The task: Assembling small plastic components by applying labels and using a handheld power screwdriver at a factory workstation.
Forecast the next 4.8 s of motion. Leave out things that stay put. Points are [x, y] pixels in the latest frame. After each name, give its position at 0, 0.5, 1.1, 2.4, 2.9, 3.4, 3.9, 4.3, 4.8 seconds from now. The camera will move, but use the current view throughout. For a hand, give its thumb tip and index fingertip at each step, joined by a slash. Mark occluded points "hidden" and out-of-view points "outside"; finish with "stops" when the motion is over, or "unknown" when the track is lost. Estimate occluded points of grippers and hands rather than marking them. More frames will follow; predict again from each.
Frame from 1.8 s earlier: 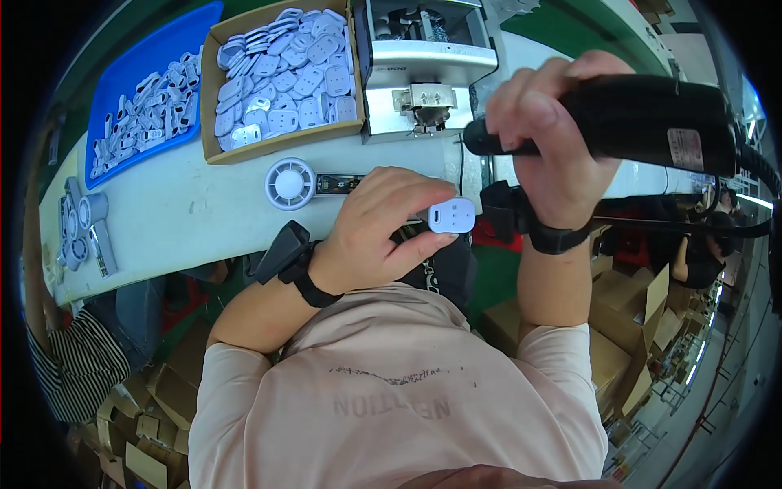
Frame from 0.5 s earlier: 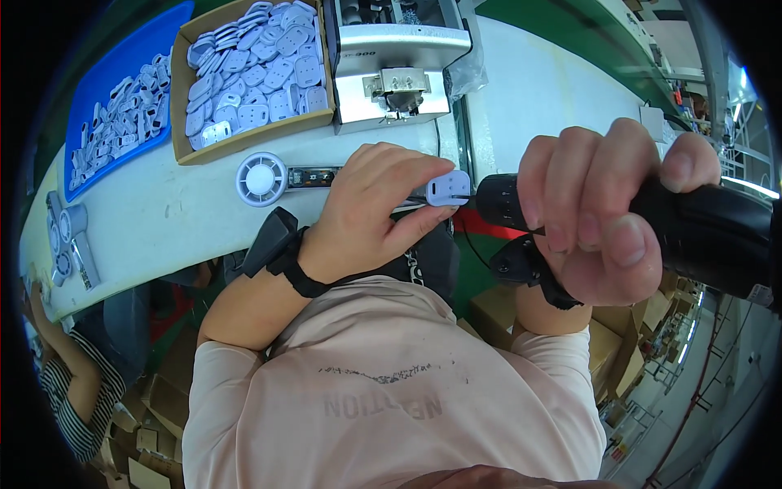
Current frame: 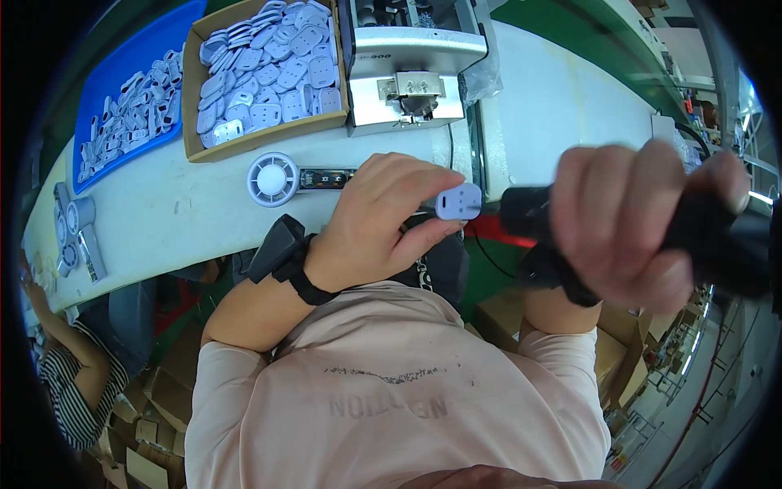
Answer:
black electric screwdriver: [654, 232] [538, 64] [582, 103] [662, 247] [677, 216] [670, 259] [570, 166] [568, 168] [565, 179]
lavender handheld fan: [423, 210] [394, 207] [402, 203] [427, 195] [428, 203] [425, 212] [186, 205] [192, 200] [192, 200]
left hand: [454, 222]/[457, 179] [430, 226]/[432, 180] [433, 220]/[434, 175] [452, 207]/[459, 164] [454, 205]/[458, 164] [461, 220]/[466, 175] [242, 210]/[236, 176] outside outside
right hand: [637, 257]/[718, 198] [449, 76]/[480, 25] [518, 102]/[547, 45] [630, 253]/[699, 183] [650, 204]/[686, 119] [675, 333]/[744, 204] [555, 162]/[564, 128] [548, 164]/[556, 138] [537, 176]/[545, 149]

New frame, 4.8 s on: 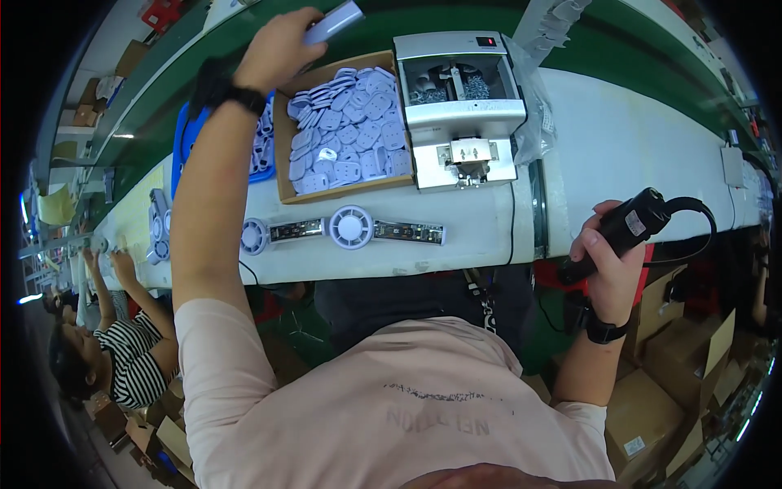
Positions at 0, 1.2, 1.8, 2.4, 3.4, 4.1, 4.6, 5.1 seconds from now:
black electric screwdriver: [617, 235] [563, 222] [552, 218] [554, 226] [629, 213] [597, 170] [624, 307] [593, 293]
lavender handheld fan: [321, 29] [500, 219] [492, 215] [491, 229] [470, 259] [468, 265] [476, 251] [479, 256]
lavender plastic end cap: hidden [345, 119] [514, 219] [506, 227] [501, 276] [493, 280] [503, 249] [506, 250]
left hand: [322, 47]/[322, 19] [340, 131]/[342, 118] [500, 233]/[519, 200] [495, 246]/[516, 209] [493, 292]/[507, 257] [491, 301]/[500, 266] [506, 265]/[511, 232] [511, 268]/[515, 233]
right hand: [588, 233]/[599, 204] [518, 244]/[540, 204] [508, 246]/[527, 193] [507, 250]/[523, 205] [574, 214]/[604, 155] [533, 166]/[549, 110] [647, 372]/[721, 261] [615, 332]/[668, 180]

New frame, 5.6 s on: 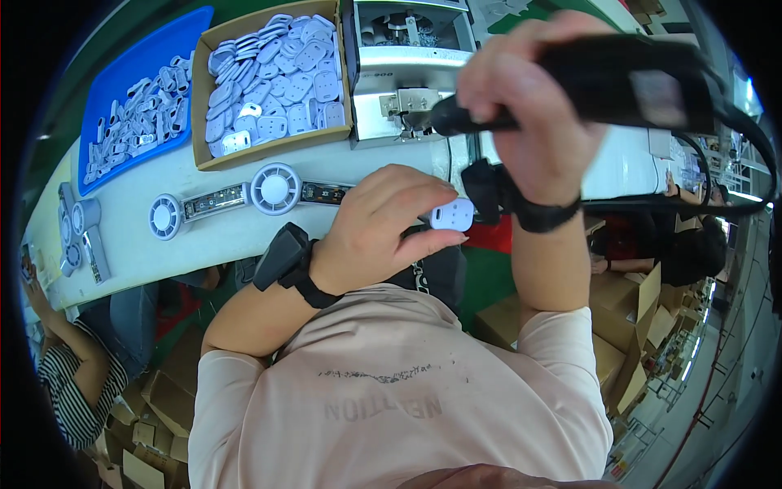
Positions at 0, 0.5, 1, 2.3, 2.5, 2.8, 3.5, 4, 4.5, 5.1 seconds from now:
black electric screwdriver: [580, 88] [547, 81] [562, 99] [611, 268] [619, 186] [537, 75] [655, 271] [648, 252] [634, 274] [564, 140]
lavender handheld fan: [418, 220] [412, 227] [413, 232] [427, 217] [416, 218] [407, 227] [423, 211] [422, 205] [431, 211] [468, 220]
lavender plastic end cap: [452, 215] [447, 222] [446, 226] [459, 210] [448, 212] [439, 226] [449, 201] [450, 196] [457, 201] [491, 234]
left hand: [453, 242]/[450, 193] [450, 251]/[445, 204] [449, 251]/[446, 207] [461, 241]/[458, 192] [452, 245]/[449, 197] [447, 257]/[441, 208] [457, 228]/[462, 188] [458, 224]/[461, 182] [466, 228]/[468, 187] [468, 240]/[493, 199]
right hand: [523, 79]/[543, 17] [474, 73]/[524, 22] [499, 85]/[502, 26] [625, 335]/[698, 252] [622, 183]/[673, 116] [442, 93]/[463, 34] [660, 331]/[717, 261] [655, 314]/[714, 234] [621, 316]/[679, 234] [586, 117]/[570, 116]

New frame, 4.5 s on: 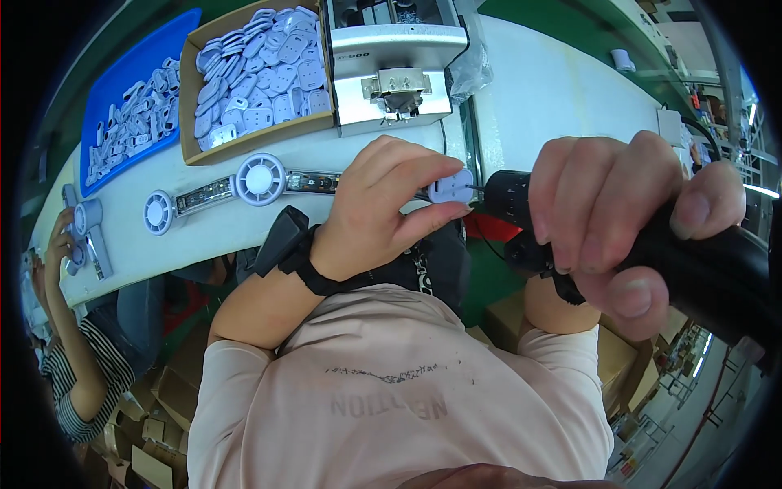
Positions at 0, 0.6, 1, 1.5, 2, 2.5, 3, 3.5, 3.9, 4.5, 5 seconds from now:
black electric screwdriver: [641, 244] [568, 123] [526, 104] stops
lavender handheld fan: [420, 196] [460, 208] [421, 180] [413, 164] stops
lavender plastic end cap: [451, 186] [495, 218] [488, 198] [478, 184] stops
narrow lavender panel with black button: hidden hidden hidden hidden hidden hidden hidden hidden hidden [126, 125] [298, 245]
left hand: [460, 214]/[458, 169] [465, 228]/[490, 183] [453, 200]/[469, 179] [383, 207]/[393, 179] [161, 260]/[152, 251] [152, 276]/[144, 266] [110, 207]/[103, 197] [142, 147]/[140, 134] [148, 135]/[145, 130] [129, 131]/[125, 123] [275, 248]/[270, 244]
right hand: [628, 311]/[700, 197] [591, 99]/[574, 100] [544, 104]/[545, 102] [498, 183]/[509, 147] outside outside [414, 252]/[410, 224] [425, 221]/[425, 201] [417, 210]/[414, 190] [441, 238]/[446, 215] [325, 268]/[313, 234]

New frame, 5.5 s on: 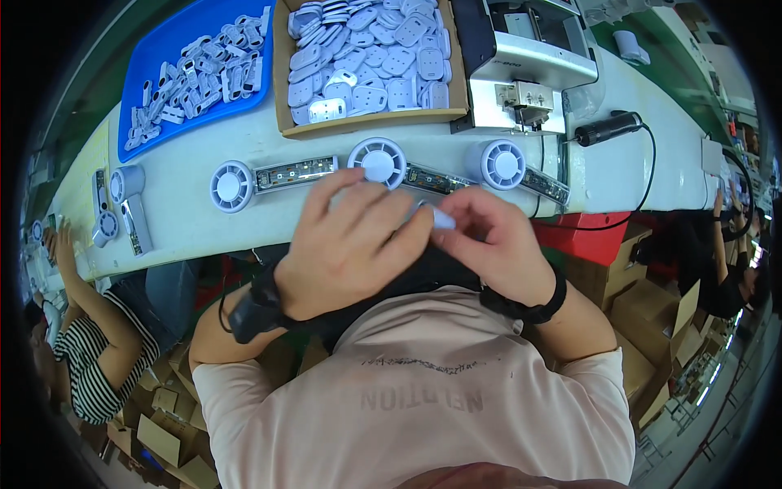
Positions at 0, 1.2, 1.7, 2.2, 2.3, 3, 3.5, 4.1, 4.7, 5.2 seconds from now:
narrow lavender panel with black button: [437, 218] [422, 174] [412, 171] [422, 185] [424, 191] [421, 185] [419, 189] [425, 177] [424, 187] [427, 186]
left hand: [395, 227]/[412, 212] [402, 186]/[411, 163] [394, 184]/[411, 162] [396, 198]/[410, 176] [395, 201]/[409, 178] [394, 200]/[408, 175] [396, 202]/[408, 175] [387, 198]/[393, 150] [397, 205]/[408, 171] [396, 199]/[407, 178]
right hand: [441, 234]/[441, 220] [448, 188]/[453, 177] [442, 190]/[443, 186] [442, 201]/[443, 185] [441, 202]/[442, 186] [445, 202]/[452, 192] [426, 204]/[438, 184] [424, 189]/[417, 166] [436, 196]/[425, 174] [442, 197]/[442, 182]

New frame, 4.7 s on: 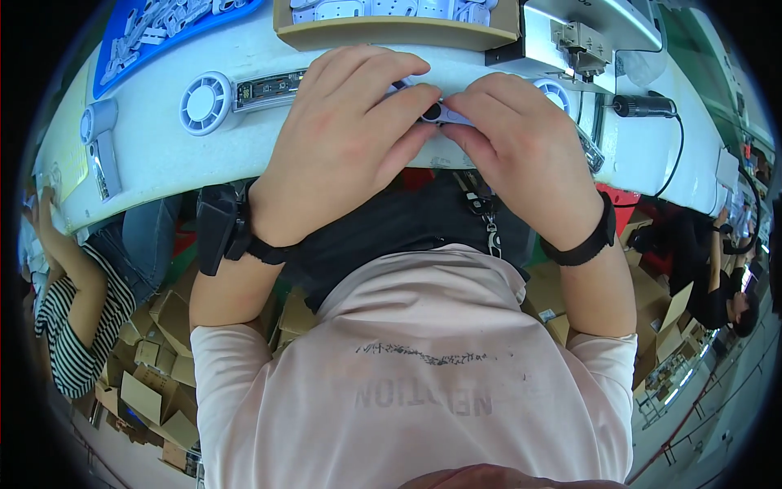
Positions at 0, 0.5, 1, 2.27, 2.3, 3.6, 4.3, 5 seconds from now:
lavender handheld fan: [422, 104] [422, 104] [422, 104] [422, 104] [422, 104] [421, 153] [395, 174] [146, 181]
narrow lavender panel with black button: [450, 115] [453, 115] [445, 116] [445, 116] [441, 116] [419, 169] [412, 179] [153, 178]
left hand: [412, 133]/[434, 92] [412, 127]/[431, 100] [409, 127]/[430, 100] [411, 135]/[428, 111] [410, 135]/[428, 112] [407, 177]/[422, 127] [368, 191]/[400, 154] [128, 190]/[128, 163]
right hand: [461, 130]/[454, 100] [469, 132]/[472, 113] [466, 133]/[470, 118] [448, 118]/[465, 95] [450, 121]/[467, 96] [445, 180]/[448, 124] [446, 200]/[446, 140] [357, 122]/[337, 70]

